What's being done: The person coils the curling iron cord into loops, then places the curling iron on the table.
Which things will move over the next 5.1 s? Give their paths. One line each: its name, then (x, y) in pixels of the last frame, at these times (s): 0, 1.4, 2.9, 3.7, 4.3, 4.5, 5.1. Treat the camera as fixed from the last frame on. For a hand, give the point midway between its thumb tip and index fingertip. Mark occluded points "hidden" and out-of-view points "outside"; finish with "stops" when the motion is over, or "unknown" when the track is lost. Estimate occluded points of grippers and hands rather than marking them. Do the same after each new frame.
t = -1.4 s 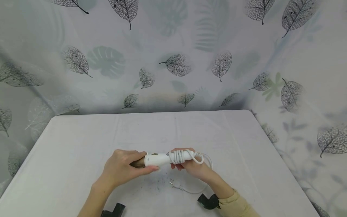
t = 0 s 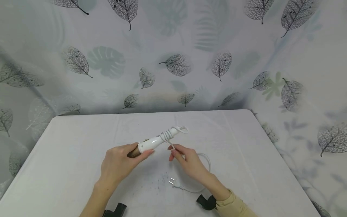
white and gold curling iron with cord: (152, 143) (146, 142) (163, 167) (164, 170) (163, 167) (162, 163) (161, 156)
left hand: (144, 158) (140, 156) (151, 175) (153, 177) (153, 175) (154, 170) (149, 165)
right hand: (171, 151) (172, 154) (176, 158) (180, 156) (180, 155) (178, 153) (178, 149)

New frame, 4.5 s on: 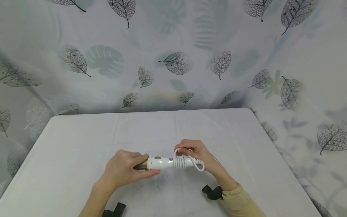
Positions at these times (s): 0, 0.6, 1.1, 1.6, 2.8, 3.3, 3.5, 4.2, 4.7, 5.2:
white and gold curling iron with cord: (162, 163) (160, 155) (159, 151) (155, 146) (148, 140) (145, 137) (146, 139) (155, 155) (163, 167) (165, 172)
left hand: (153, 170) (148, 165) (147, 162) (144, 159) (141, 154) (138, 153) (140, 154) (149, 167) (152, 176) (154, 181)
right hand: (178, 152) (177, 148) (174, 156) (171, 157) (173, 152) (174, 154) (173, 156) (178, 152) stops

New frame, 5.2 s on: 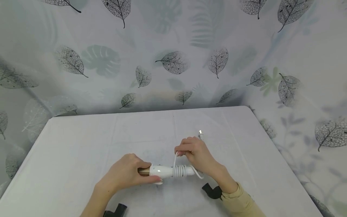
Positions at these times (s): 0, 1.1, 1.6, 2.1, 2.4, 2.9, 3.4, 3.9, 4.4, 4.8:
white and gold curling iron with cord: (163, 172) (162, 162) (162, 160) (161, 157) (159, 153) (154, 147) (151, 144) (144, 139) (143, 141) (147, 146)
left hand: (152, 181) (153, 172) (151, 170) (151, 167) (149, 164) (146, 160) (146, 156) (139, 154) (139, 154) (143, 158)
right hand: (177, 153) (173, 153) (173, 154) (174, 152) (174, 157) (170, 154) (171, 152) (176, 153) (177, 149) (178, 148)

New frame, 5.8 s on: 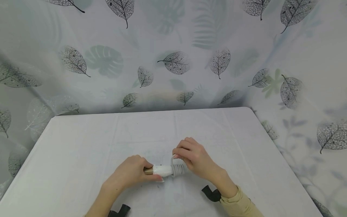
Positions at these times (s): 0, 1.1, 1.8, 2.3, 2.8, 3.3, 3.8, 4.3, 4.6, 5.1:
white and gold curling iron with cord: (164, 171) (168, 177) (165, 157) (160, 148) (156, 144) (150, 139) (151, 141) (158, 154) (159, 158) (160, 162)
left hand: (155, 180) (160, 185) (157, 168) (153, 161) (150, 157) (144, 154) (146, 156) (153, 166) (152, 170) (151, 172)
right hand: (174, 157) (181, 152) (178, 150) (174, 153) (174, 153) (177, 148) (175, 156) (174, 155) (175, 154) (177, 153)

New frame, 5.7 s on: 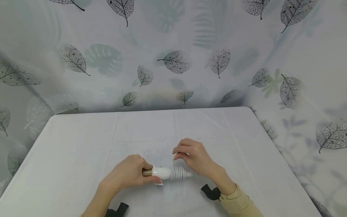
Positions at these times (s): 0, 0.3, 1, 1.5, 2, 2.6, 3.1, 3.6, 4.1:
white and gold curling iron with cord: (164, 173) (165, 174) (164, 160) (162, 150) (157, 144) (156, 151) (161, 164) (166, 174) (165, 172)
left hand: (154, 182) (157, 183) (158, 169) (153, 162) (150, 158) (152, 162) (153, 173) (159, 183) (157, 178)
right hand: (175, 157) (176, 158) (171, 153) (174, 154) (173, 155) (173, 165) (180, 164) (172, 166) (170, 163)

